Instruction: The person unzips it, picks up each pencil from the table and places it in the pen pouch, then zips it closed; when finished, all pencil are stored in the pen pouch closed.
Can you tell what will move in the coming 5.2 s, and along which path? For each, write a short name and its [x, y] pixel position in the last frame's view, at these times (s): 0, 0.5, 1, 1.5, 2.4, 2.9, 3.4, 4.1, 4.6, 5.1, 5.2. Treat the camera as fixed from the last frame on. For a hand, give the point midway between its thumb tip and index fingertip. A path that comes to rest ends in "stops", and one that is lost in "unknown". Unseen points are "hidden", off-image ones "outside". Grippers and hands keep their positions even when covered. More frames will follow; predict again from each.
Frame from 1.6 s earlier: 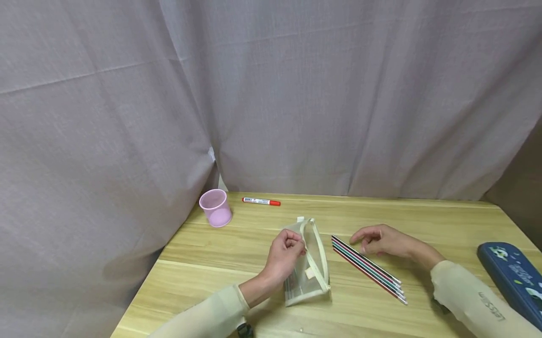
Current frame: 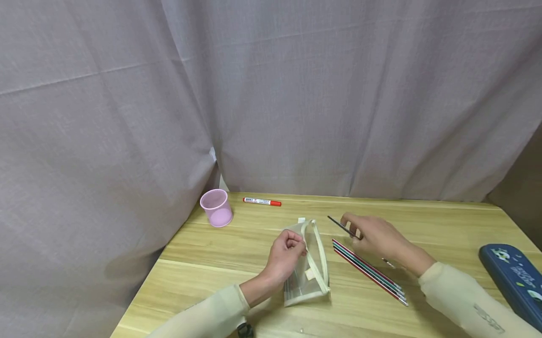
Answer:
black striped pencil: [362, 241] [324, 238] [314, 246] [310, 244] hidden hidden hidden hidden hidden hidden hidden
red striped pencil: [367, 264] [367, 264] [367, 264] [367, 264] [367, 264] [367, 264] [367, 264] [369, 260] [353, 246] [326, 242] [324, 245]
right hand: [355, 232] [333, 226] [322, 242] [318, 246] [352, 227] [361, 242] [361, 249] [364, 251] [355, 230] [335, 232] [333, 235]

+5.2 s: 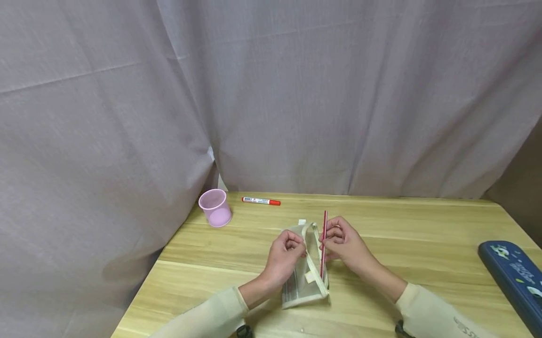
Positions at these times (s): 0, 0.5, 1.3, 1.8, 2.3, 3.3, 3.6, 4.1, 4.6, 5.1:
red striped pencil: [324, 244] [318, 252] [310, 249] hidden hidden hidden hidden hidden hidden hidden
teal striped pencil: [368, 265] [368, 265] [368, 265] [368, 265] [368, 265] [368, 265] [372, 259] [369, 257] [355, 241] [335, 232]
right hand: [332, 234] [324, 242] [322, 244] [348, 230] [364, 245] [366, 253] [368, 250] [366, 251] [353, 234] [341, 224]

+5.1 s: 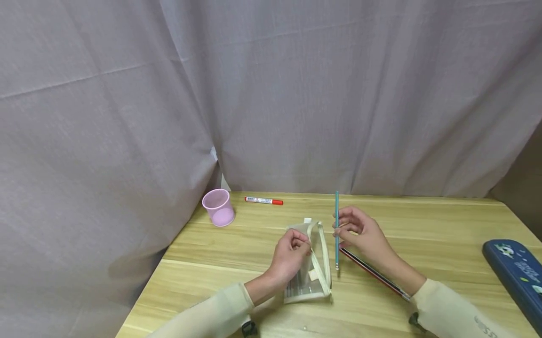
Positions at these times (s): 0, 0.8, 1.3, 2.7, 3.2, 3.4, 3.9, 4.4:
teal striped pencil: [337, 231] [323, 244] [319, 246] [315, 246] [315, 246] hidden hidden hidden
right hand: [343, 224] [329, 243] [325, 248] [334, 240] [363, 238] [365, 249] stops

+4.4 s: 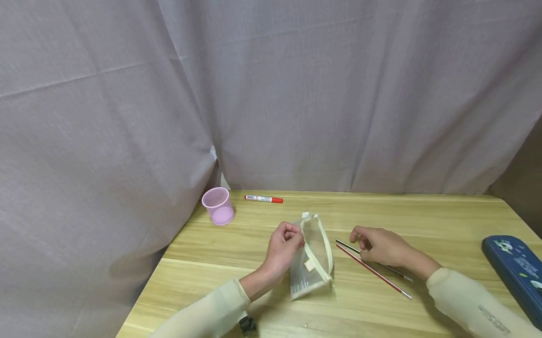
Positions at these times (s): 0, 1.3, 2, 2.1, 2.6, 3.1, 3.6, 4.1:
black striped pencil: [373, 259] [345, 229] [329, 241] [328, 242] [321, 246] [319, 246] [317, 245] [314, 243]
right hand: [365, 249] [349, 216] [338, 231] [337, 234] [328, 239] [326, 239] [327, 244] [344, 235]

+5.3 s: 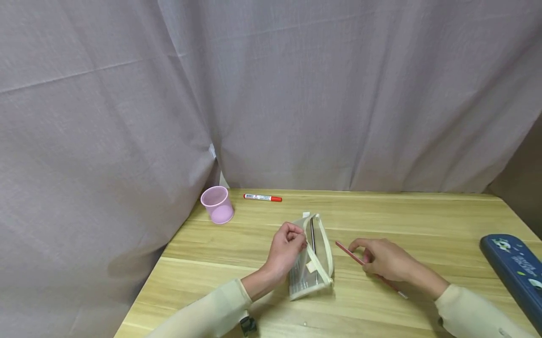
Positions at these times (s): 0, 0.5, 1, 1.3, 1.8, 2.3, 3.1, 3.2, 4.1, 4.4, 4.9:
red striped pencil: [371, 269] [351, 247] [331, 232] [329, 239] [323, 242] [319, 244] [313, 243] [312, 242] hidden hidden hidden
left hand: [313, 235] [312, 236] [315, 237] [315, 237] [315, 236] [317, 237] [317, 238] [316, 238] [315, 234] [317, 232] [324, 258]
right hand: [364, 260] [354, 233] [340, 223] [337, 232] [330, 239] [324, 242] [324, 241] [327, 240] [341, 276] [336, 277] [335, 278]

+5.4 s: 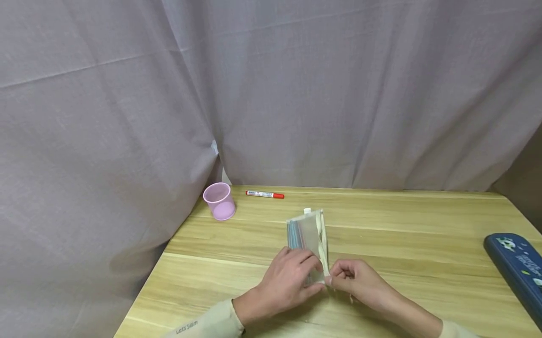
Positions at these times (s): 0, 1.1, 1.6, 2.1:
clear mesh zip pen pouch: [307, 245] [330, 248] [338, 254] [338, 249]
left hand: [331, 278] [323, 276] [306, 270] [301, 258]
right hand: [337, 280] [352, 274] [390, 256] [398, 259]

